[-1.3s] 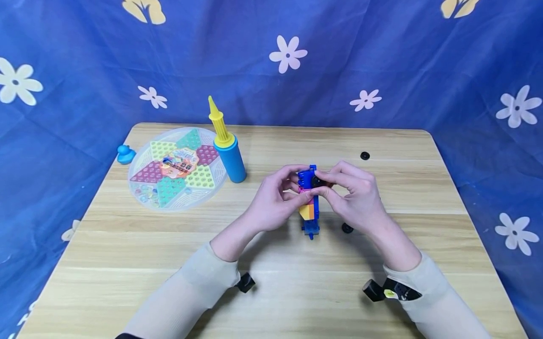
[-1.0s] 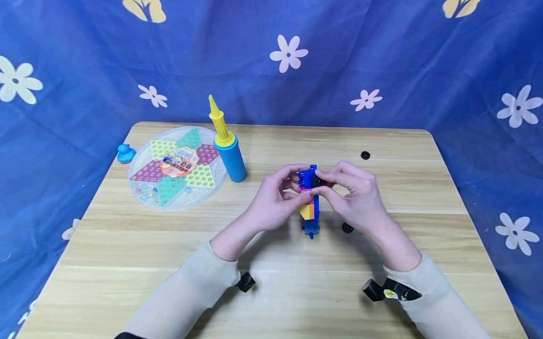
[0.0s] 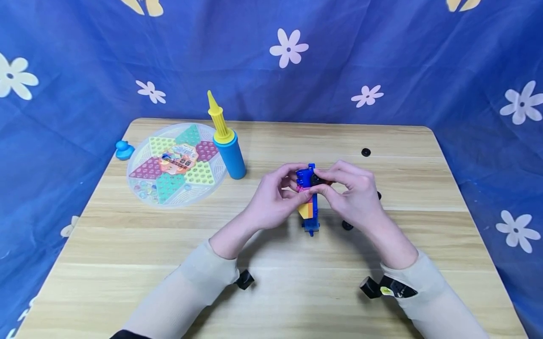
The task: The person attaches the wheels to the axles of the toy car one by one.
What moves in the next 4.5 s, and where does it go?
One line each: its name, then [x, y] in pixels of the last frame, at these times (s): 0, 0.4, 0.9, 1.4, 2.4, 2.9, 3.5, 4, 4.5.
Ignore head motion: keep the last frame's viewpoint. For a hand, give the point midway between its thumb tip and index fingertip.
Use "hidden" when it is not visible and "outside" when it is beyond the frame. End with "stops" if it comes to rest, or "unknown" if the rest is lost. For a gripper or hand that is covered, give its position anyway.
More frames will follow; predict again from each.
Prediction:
yellow, pink and dark blue toy block car: [306, 191] [306, 192] [306, 187] [303, 186] [299, 180] [292, 177] [295, 178] stops
black toy wheel: [316, 180] [315, 181] [316, 177] [312, 174] [304, 166] [297, 162] [301, 163] stops
black toy wheel: [366, 152] [366, 152] [366, 152] [366, 152] [366, 152] [366, 152] [372, 152] [365, 152] [351, 166]
left hand: [297, 181] [297, 182] [296, 177] [293, 175] [285, 165] [278, 161] [282, 165] stops
right hand: [299, 180] [298, 181] [299, 179] [319, 167] [354, 152] [350, 151] [355, 150] [347, 151] [334, 166]

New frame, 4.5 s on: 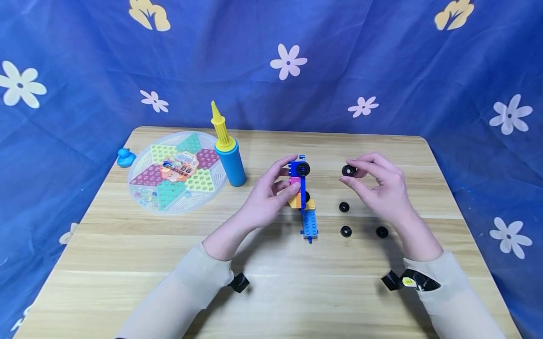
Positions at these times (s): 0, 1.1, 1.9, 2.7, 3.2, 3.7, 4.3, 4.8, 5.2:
black toy wheel: [349, 170] [317, 195] [313, 198] [312, 198] [313, 197] [311, 199] [310, 201] [312, 201] [315, 200]
right hand: [332, 172] [299, 199] [295, 201] [296, 202] [296, 201] [294, 204] [293, 205] [295, 204] [300, 204]

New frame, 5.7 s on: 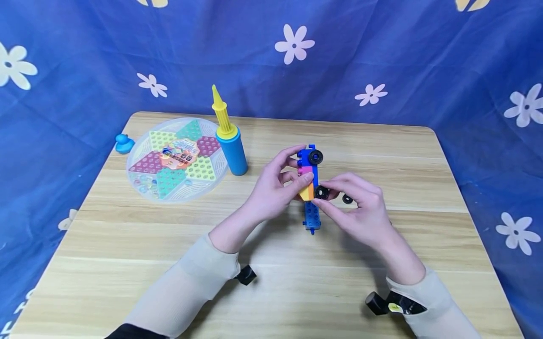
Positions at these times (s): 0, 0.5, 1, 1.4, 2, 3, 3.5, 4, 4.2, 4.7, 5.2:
yellow, pink and dark blue toy block car: [307, 173] [307, 174] [307, 177] [309, 178] [306, 175] [307, 175] [308, 177] [308, 184] [308, 189] [313, 189] [319, 186]
black toy wheel: [316, 157] [317, 159] [316, 162] [320, 165] [316, 160] [315, 160] [322, 170] [328, 187] [329, 192] [330, 195] [332, 197]
black toy wheel: [322, 192] [318, 194] [317, 196] [318, 197] [317, 195] [317, 195] [311, 200] [303, 206] hidden hidden hidden
left hand: [296, 161] [296, 163] [295, 165] [298, 166] [294, 164] [294, 163] [295, 169] [299, 183] [301, 189] [299, 188] [296, 187]
right hand: [304, 195] [300, 197] [300, 198] [301, 200] [300, 198] [300, 198] [313, 181] [308, 178] [305, 185] [312, 192] [320, 187]

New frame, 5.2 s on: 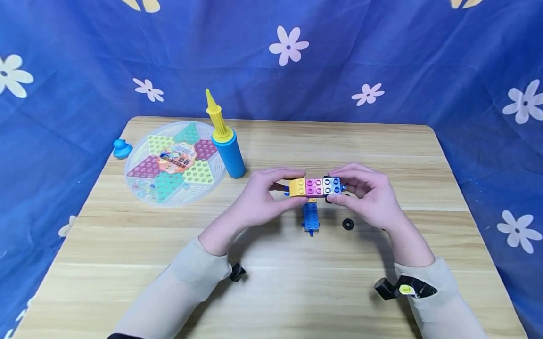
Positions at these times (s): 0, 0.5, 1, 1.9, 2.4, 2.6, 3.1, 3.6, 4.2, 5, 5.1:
yellow, pink and dark blue toy block car: [315, 187] [316, 184] [321, 157] [327, 147] stops
black toy wheel: [328, 199] [329, 197] [331, 169] [336, 157] stops
left hand: [293, 189] [293, 186] [297, 157] [303, 146] [304, 144] [302, 142] [294, 141] [293, 167] [290, 199] [298, 209] [298, 209]
right hand: [317, 189] [318, 187] [322, 161] [324, 148] [328, 145] [329, 144] [337, 144] [340, 155] [339, 186] [334, 214] [333, 218]

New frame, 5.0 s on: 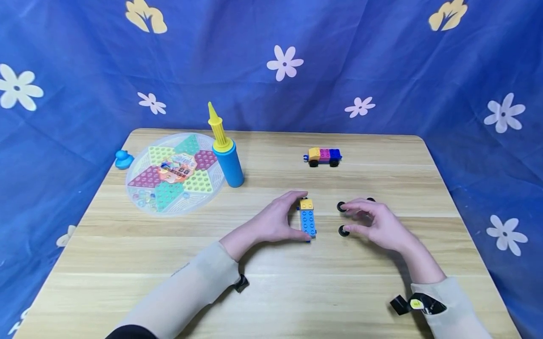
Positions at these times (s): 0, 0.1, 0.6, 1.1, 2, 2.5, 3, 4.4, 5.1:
light blue and yellow toy block car: [308, 218] [308, 218] [308, 218] [306, 217] [302, 208] [300, 204] stops
black toy wheel: [344, 231] [344, 231] [344, 231] [343, 228] [338, 213] [326, 215] [317, 215] stops
left hand: [295, 214] [295, 215] [294, 217] [293, 216] [290, 207] [289, 203] stops
right hand: [330, 219] [329, 223] [328, 232] [327, 232] [323, 215] [311, 218] [304, 219] stops

